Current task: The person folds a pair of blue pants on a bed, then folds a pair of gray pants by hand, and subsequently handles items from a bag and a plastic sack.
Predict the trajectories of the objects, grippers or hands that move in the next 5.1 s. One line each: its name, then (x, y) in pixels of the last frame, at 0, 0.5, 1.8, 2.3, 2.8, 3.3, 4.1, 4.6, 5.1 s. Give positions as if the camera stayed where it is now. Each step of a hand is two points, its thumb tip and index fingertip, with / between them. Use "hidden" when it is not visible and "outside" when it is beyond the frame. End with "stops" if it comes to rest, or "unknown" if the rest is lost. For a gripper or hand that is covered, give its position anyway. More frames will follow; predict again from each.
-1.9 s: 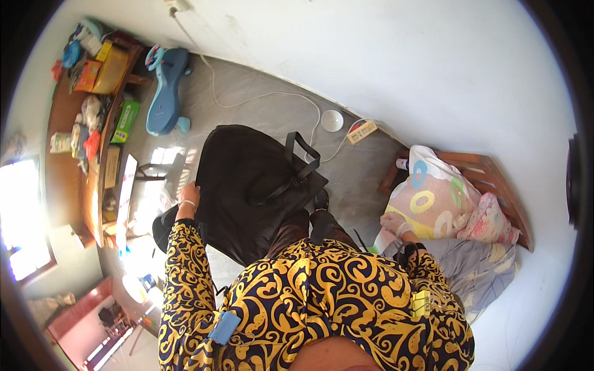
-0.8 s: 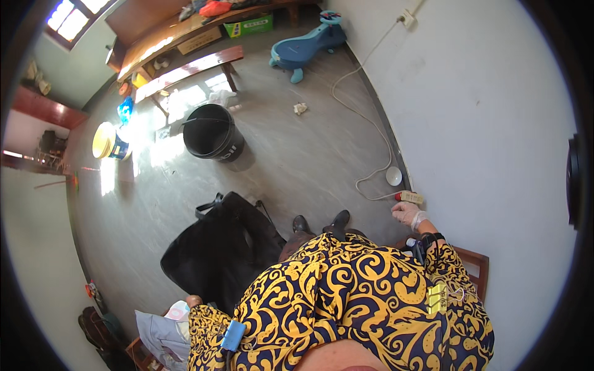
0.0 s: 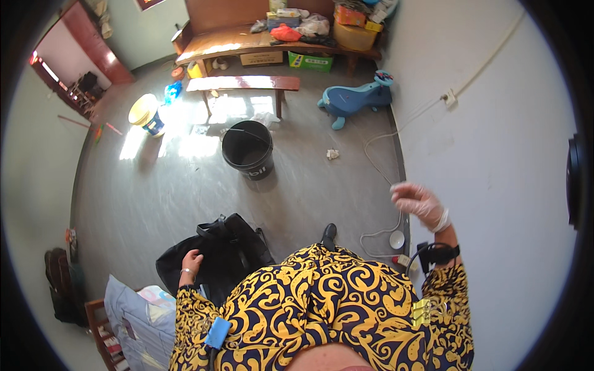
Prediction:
left hand: (201, 258)/(197, 253) (234, 206)/(230, 207) (175, 15)/outside outside (162, 1)/outside (115, 33)/(120, 32) (96, 62)/(99, 61) (101, 54)/(103, 55) (105, 39)/(105, 43)
right hand: (402, 204)/(397, 193) (416, 184)/(412, 180) outside (283, 6)/(279, 0) (238, 40)/(235, 39) (224, 51)/(224, 51) (220, 56)/(221, 56) (225, 52)/(225, 53) (245, 66)/(245, 68)

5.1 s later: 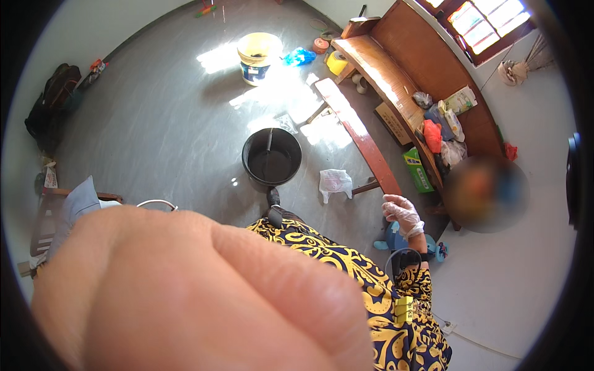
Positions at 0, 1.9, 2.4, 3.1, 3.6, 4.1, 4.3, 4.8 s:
left hand: outside/(282, 370) (408, 107)/(441, 98) (363, 66)/(397, 61) outside outside (211, 12)/(209, 14) (217, 12)/(216, 15) (248, 8)/(248, 10)
right hand: (388, 206)/(386, 199) (381, 202)/(378, 201) (394, 205)/(393, 206) (340, 126)/(340, 128) (371, 135)/(372, 139) (361, 87)/(361, 90) (359, 88)/(358, 91) (364, 86)/(364, 88)

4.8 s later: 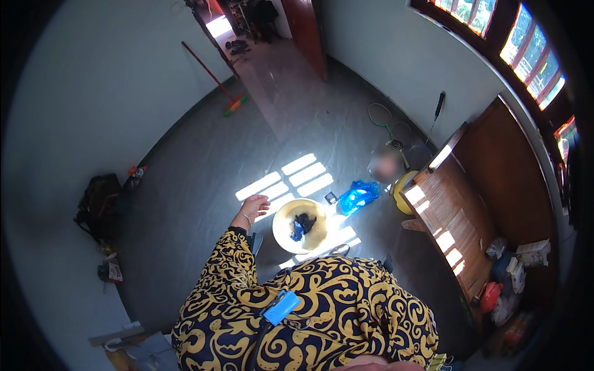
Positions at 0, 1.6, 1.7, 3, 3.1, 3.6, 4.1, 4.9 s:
left hand: (266, 199)/(266, 199) (372, 164)/(365, 168) (378, 161)/(371, 165) (452, 217)/(446, 217) (469, 245)/(463, 241) (483, 288)/(480, 284) (502, 269)/(501, 268) (493, 282)/(493, 280)
right hand: (414, 313)/(414, 313) (374, 339)/(374, 339) (375, 337)/(375, 338) (349, 352)/(348, 350) (347, 361)/(348, 359) (390, 364)/(385, 363) (406, 368)/(402, 368) outside

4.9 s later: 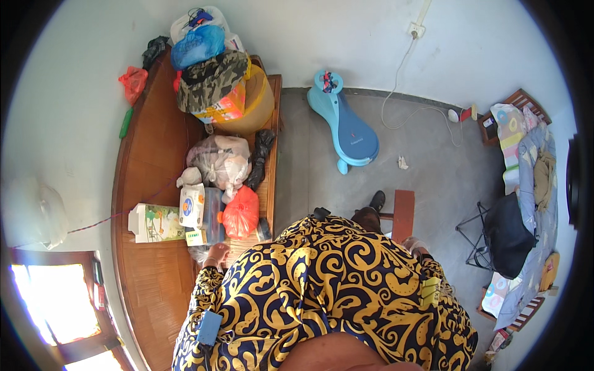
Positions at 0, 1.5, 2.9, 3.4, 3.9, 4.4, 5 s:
blue ride-on toy car: (343, 122) (340, 122) (376, 122) (390, 127) (387, 127) (386, 125) (400, 122)
left hand: (229, 248)/(229, 248) (314, 87)/(306, 87) (385, 101)/(379, 100) (401, 127)/(394, 120) (396, 116)/(391, 110) (387, 107)/(382, 102) (402, 94)/(396, 90)
right hand: (402, 249)/(402, 250) (382, 191)/(381, 195) (373, 215)/(371, 219) (366, 243)/(365, 244) (375, 243)/(373, 245) (370, 235)/(367, 238) (367, 231)/(366, 233)

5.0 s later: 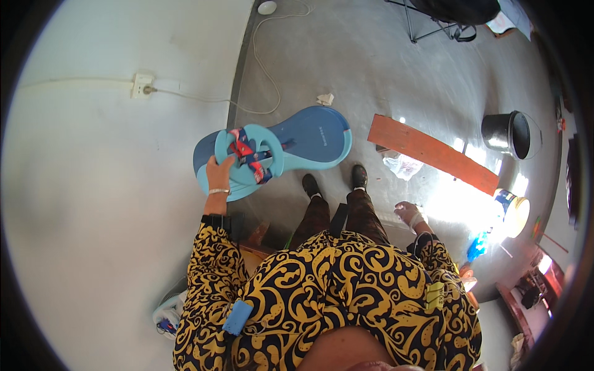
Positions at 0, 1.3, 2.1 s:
left hand: (234, 157)/(228, 162) (314, 167)/(300, 162) (315, 154)/(307, 139)
right hand: (396, 211)/(397, 207) (413, 221)/(414, 217) (378, 279)/(380, 275)

